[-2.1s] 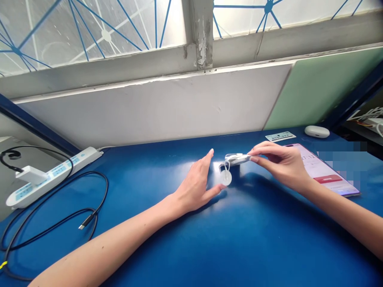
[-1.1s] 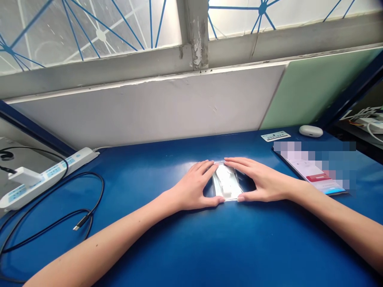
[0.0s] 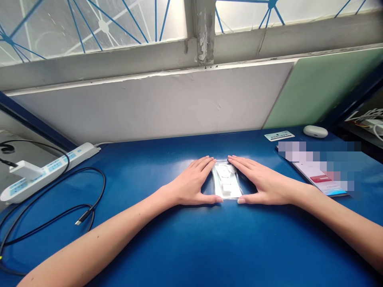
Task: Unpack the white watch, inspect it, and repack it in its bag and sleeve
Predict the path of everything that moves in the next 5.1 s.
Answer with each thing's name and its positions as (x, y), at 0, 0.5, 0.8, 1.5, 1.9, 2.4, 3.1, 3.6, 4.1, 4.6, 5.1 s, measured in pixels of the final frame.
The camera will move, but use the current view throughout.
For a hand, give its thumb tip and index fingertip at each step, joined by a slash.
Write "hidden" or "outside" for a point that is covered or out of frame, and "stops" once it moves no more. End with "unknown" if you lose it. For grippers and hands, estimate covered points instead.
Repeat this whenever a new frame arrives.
clear plastic bag with paper insert and round tag: (227, 180) (227, 180) (227, 180) (227, 180) (227, 180) (227, 180) (225, 177) (223, 177) (223, 174) stops
left hand: (223, 205)/(218, 162) (222, 204)/(218, 163) (223, 209)/(220, 164) (223, 207)/(217, 162) (223, 206)/(215, 161) (222, 205)/(217, 162) (205, 179)/(214, 167) (220, 196)/(216, 166) (214, 183)/(215, 164) (214, 181)/(215, 164) (214, 184)/(215, 163)

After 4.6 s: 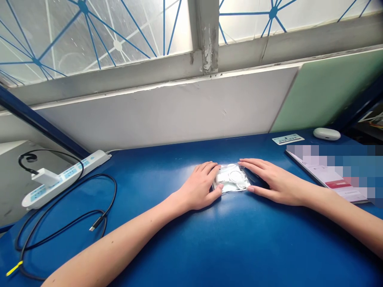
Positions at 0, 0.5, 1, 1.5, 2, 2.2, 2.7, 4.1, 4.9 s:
left hand: (223, 186)/(223, 169) (223, 190)/(224, 168) (224, 190)/(223, 168) (224, 193)/(223, 169) (225, 201)/(221, 169) (226, 200)/(220, 169) (225, 200)/(218, 168) (222, 185)/(225, 172) (224, 195)/(226, 170)

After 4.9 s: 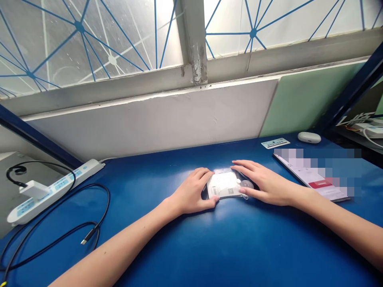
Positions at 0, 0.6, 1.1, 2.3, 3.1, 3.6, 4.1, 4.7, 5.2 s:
left hand: (217, 200)/(218, 176) (215, 196)/(214, 174) (221, 201)/(211, 174) (217, 197)/(214, 174) (218, 203)/(216, 176) stops
right hand: (240, 190)/(230, 170) (239, 195)/(232, 170) (245, 196)/(233, 168) (239, 190)/(231, 167) (235, 193)/(228, 175) (235, 188)/(228, 177) (238, 183)/(226, 174) (241, 184)/(226, 174) (244, 179)/(238, 181)

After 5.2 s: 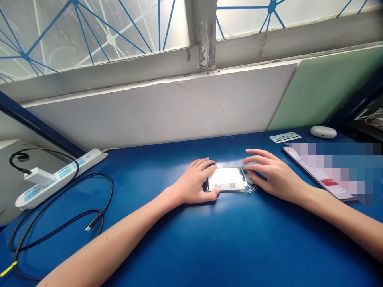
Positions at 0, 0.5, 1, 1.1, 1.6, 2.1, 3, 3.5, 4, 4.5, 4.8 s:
left hand: (217, 194)/(219, 170) (220, 193)/(220, 167) (228, 194)/(220, 169) (227, 193)/(221, 169) (227, 197)/(225, 172) (227, 198)/(225, 173) (228, 197)/(224, 172) stops
right hand: (250, 172)/(243, 174) (244, 179)/(235, 167) (244, 180)/(235, 173) (245, 179)/(234, 173) (242, 186)/(235, 179) (242, 186)/(240, 186) (242, 183)/(237, 178) (246, 178)/(241, 174) (253, 179)/(247, 172) (246, 183)/(240, 178) (247, 180)/(242, 179)

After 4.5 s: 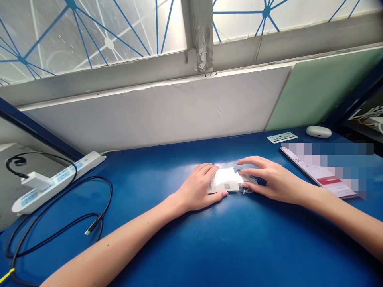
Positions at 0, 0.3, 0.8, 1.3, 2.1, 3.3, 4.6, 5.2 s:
white wristwatch: hidden hidden (242, 177) (242, 171) (239, 166) (216, 140) (216, 147) (220, 141)
clear plastic bag with paper insert and round tag: (227, 180) (227, 181) (227, 181) (227, 182) (226, 182) (237, 183) stops
left hand: (227, 195)/(223, 173) (227, 195)/(223, 174) (226, 196)/(223, 173) (225, 193)/(222, 173) (221, 180)/(213, 151) (232, 160)/(238, 172) (226, 165)/(238, 175) (227, 162)/(234, 172)
right hand: (245, 184)/(239, 179) (246, 181)/(241, 180) (245, 186)/(236, 174) (251, 173)/(244, 170) (247, 170)/(237, 163) (211, 134)/(199, 144) (210, 143)/(198, 151) (214, 135)/(202, 139)

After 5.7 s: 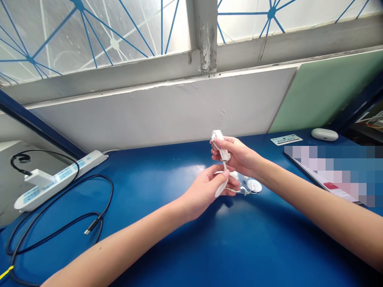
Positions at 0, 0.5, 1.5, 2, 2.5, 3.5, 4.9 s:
white wristwatch: (220, 143) (221, 146) (225, 143) (217, 146) (213, 156) (224, 156) (221, 154)
left hand: (234, 169)/(235, 173) (232, 167)/(230, 188) (260, 198)/(254, 176) (226, 166)/(228, 163) (236, 170)/(234, 176) (239, 171)/(239, 182) (231, 165)/(237, 180)
right hand: (213, 138)/(211, 145) (210, 149)/(198, 146) (227, 131)/(208, 135) (215, 137)/(210, 138) (205, 146)/(200, 148) (219, 133)/(204, 141) (218, 132)/(204, 139)

